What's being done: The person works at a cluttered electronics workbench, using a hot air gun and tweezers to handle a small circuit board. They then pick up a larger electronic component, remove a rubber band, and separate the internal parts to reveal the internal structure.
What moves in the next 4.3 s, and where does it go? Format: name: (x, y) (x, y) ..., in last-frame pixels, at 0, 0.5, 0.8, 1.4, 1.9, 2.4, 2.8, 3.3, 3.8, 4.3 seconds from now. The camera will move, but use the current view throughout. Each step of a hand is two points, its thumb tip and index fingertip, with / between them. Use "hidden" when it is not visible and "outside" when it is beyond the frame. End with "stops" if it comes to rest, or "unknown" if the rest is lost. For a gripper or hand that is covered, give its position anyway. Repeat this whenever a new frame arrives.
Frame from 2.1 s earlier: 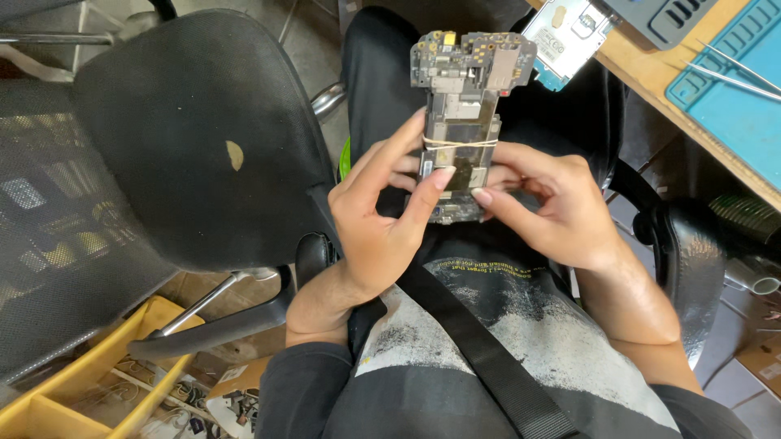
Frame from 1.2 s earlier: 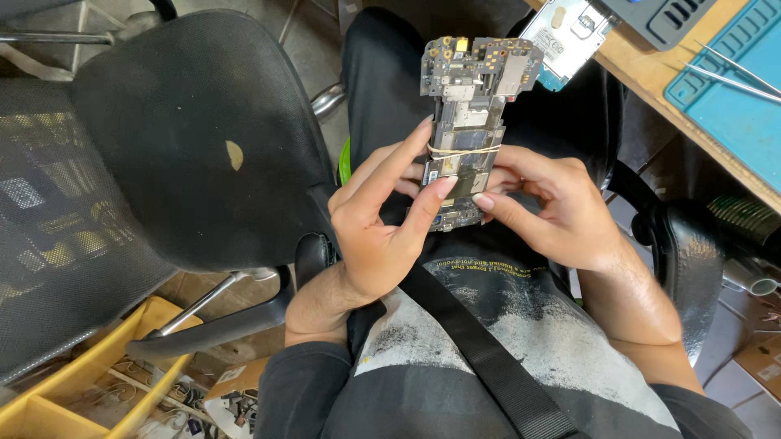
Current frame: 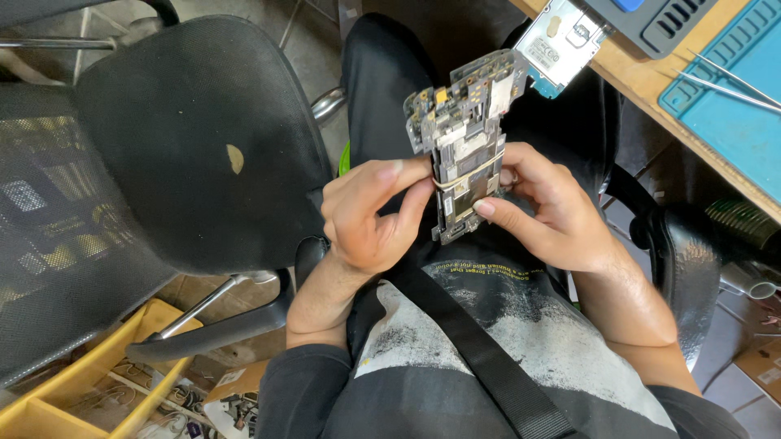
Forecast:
stack of phone circuit boards: (467, 149) (468, 152) (466, 153) (462, 150) (458, 145) (449, 153) (447, 151) (454, 142) (451, 146) (501, 142)
beige rubber band: (466, 174) (465, 180) (463, 180) (460, 165) (455, 150) (447, 159) (440, 161) (451, 161) (452, 166) (501, 164)
left hand: (430, 181)/(396, 177) (426, 185)/(386, 169) (433, 183)/(381, 145) (435, 173)/(387, 148) (435, 163)/(388, 116) (434, 190)/(385, 141) (407, 199)/(382, 137) (466, 300)/(399, 199) (432, 208)/(383, 193) (450, 178)/(453, 171)
right hand: (481, 214)/(476, 172) (480, 217)/(476, 178) (482, 224)/(474, 191) (481, 217)/(467, 186) (475, 209)/(460, 185) (480, 217)/(451, 187) (483, 205)/(457, 182) (485, 199)/(464, 170) (485, 201)/(465, 173) (522, 202)/(491, 169)

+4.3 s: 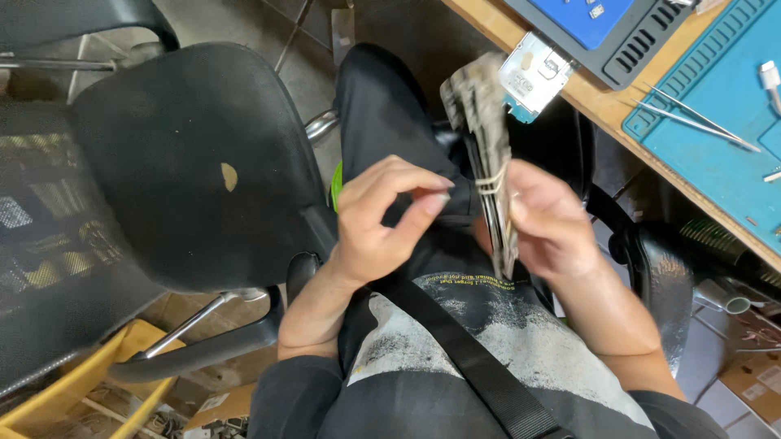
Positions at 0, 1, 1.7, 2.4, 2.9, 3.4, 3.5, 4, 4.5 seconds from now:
stack of phone circuit boards: (489, 165) (453, 166) (468, 155) (458, 172) (459, 171) (460, 190) (463, 193) stops
beige rubber band: (489, 184) (452, 169) (458, 172) (441, 163) (447, 166) (443, 183) (448, 184) (444, 180) (443, 177)
left hand: (444, 197)/(446, 190) (442, 174)/(437, 175) (444, 184)/(445, 206) (398, 155)/(399, 187) (409, 168)/(412, 194) (402, 158)/(405, 184) (416, 172)/(412, 195) (411, 174)/(408, 198) (408, 163)/(406, 189)
right hand: (509, 219)/(481, 189) (510, 213)/(437, 189) (475, 201)/(454, 182) (457, 226)/(470, 183) (459, 222)/(466, 186) (468, 243)/(467, 203) (471, 243)/(467, 205) (471, 248)/(470, 206) (482, 238)/(468, 208)

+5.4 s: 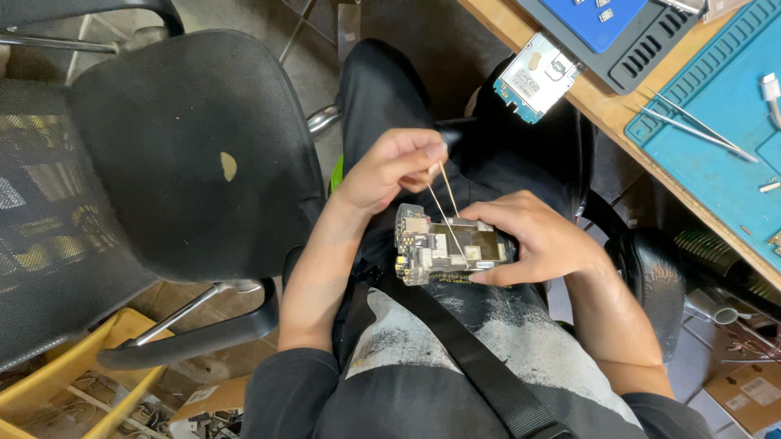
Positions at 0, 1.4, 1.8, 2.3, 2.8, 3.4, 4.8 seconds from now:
stack of phone circuit boards: (451, 245) (450, 196) (440, 205) (439, 207) (440, 203) (478, 174) (490, 181)
beige rubber band: (447, 205) (450, 162) (428, 181) (430, 184) (433, 193) (420, 157) outside
left hand: (444, 156)/(439, 176) (420, 161)/(463, 139) (425, 155)/(414, 174) (429, 158)/(415, 187) (414, 178)/(405, 207) (330, 184)/(430, 124) outside
right hand: (471, 284)/(458, 242) (492, 202)/(474, 187) (480, 213)/(467, 200) (477, 215)/(464, 204) (487, 213)/(469, 199) (499, 194)/(506, 169) (472, 217)/(505, 180)

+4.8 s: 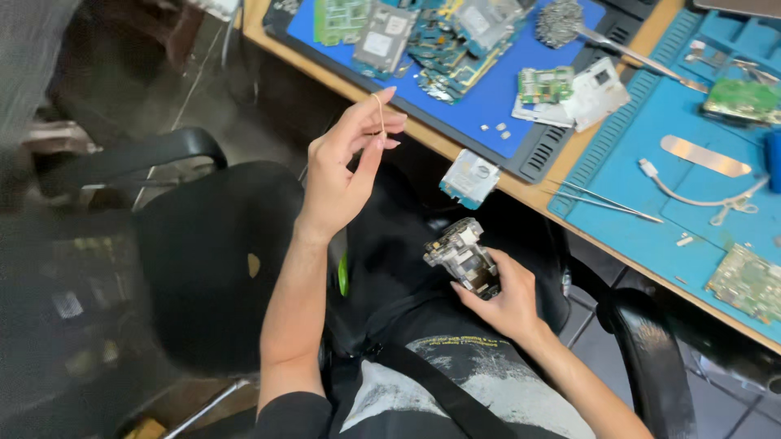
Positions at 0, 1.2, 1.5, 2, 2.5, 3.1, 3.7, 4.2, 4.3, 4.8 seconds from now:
stack of phone circuit boards: (467, 260) (519, 282) (554, 298) (535, 344) (533, 352) (525, 323) (473, 316) (433, 307) (428, 306) (434, 257)
single black-backed phone circuit board: hidden hidden hidden hidden hidden hidden (514, 322) (503, 309) (503, 304) (521, 304)
left hand: (383, 142)/(390, 98) (669, 138)/(665, 95) (715, 253)/(751, 148) (544, 423)/(581, 328) (552, 431)/(560, 370) (545, 386)/(554, 328) (481, 334)/(492, 293) (433, 320)/(453, 280) (423, 318)/(448, 276) (445, 280)/(462, 222)
right hand: (457, 292)/(480, 258) (505, 321)/(531, 284) (525, 338)/(562, 296) (498, 392)/(535, 341) (499, 410)/(545, 342) (513, 381)/(539, 329) (525, 367)/(496, 328) (533, 349)/(477, 320) (536, 342)/(477, 318) (548, 341)/(489, 315)

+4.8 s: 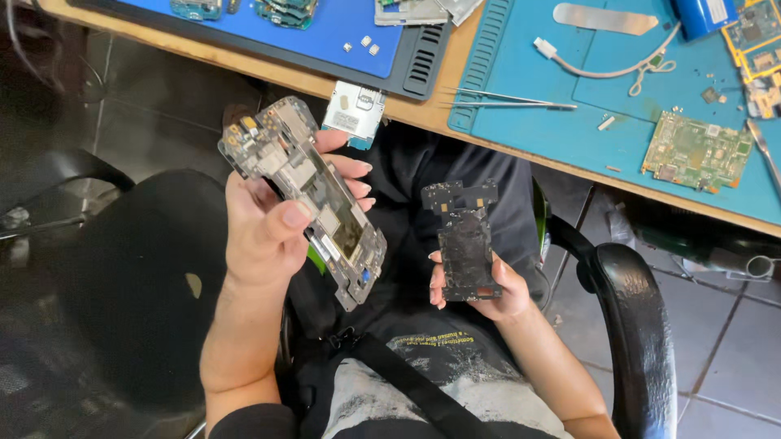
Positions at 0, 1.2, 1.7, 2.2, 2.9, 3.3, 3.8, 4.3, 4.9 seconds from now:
stack of phone circuit boards: (315, 201) outside outside (506, 9) (476, 48) stops
single black-backed phone circuit board: (464, 241) (505, 257) (517, 258) (500, 258) (425, 172) (460, 182) (458, 206) (488, 202) (444, 262)
left hand: (313, 220)/(341, 152) outside outside (534, 53)/(443, 99) (327, 223)/(337, 231) (405, 285)/(423, 269) (434, 302)/(449, 298) (431, 317)/(439, 323) (390, 313)/(416, 319)
right hand: (498, 273)/(436, 263) (537, 294)/(468, 271) (548, 300)/(478, 273) (528, 300)/(462, 274) (456, 214)/(391, 183) (502, 219)/(423, 190) (499, 248)/(417, 218) (521, 274)/(434, 226) (493, 298)/(413, 283)

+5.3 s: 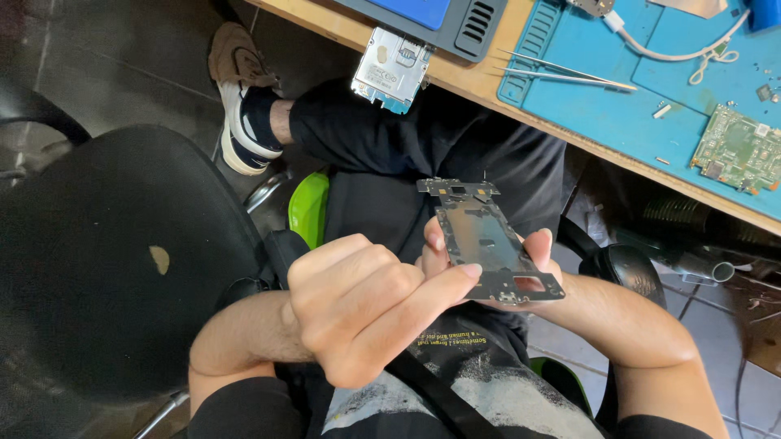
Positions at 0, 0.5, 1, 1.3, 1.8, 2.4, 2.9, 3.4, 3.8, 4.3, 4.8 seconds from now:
single black-backed phone circuit board: (481, 235) (489, 229) (552, 198) (568, 208) (566, 203) (561, 195) (550, 185) (511, 172) (513, 169) (536, 171) (500, 176)
left hand: (448, 256)/(469, 266) (448, 294)/(466, 258) (455, 256)/(428, 273) (460, 256)/(424, 276) (472, 276)/(419, 289) (477, 284)/(425, 293) (479, 284)/(403, 297) (483, 292)/(421, 296) (485, 292)/(419, 296) (485, 291)/(407, 300) (490, 303)/(409, 300)
right hand: (549, 249)/(438, 260) (559, 244)/(443, 256) (551, 235)/(514, 263) (573, 253)/(526, 260) (577, 254)/(536, 251) (572, 244)/(542, 242) (566, 233)/(528, 238) (539, 205)/(504, 222) (541, 202)/(501, 215) (560, 211)/(518, 222) (532, 201)/(494, 216)

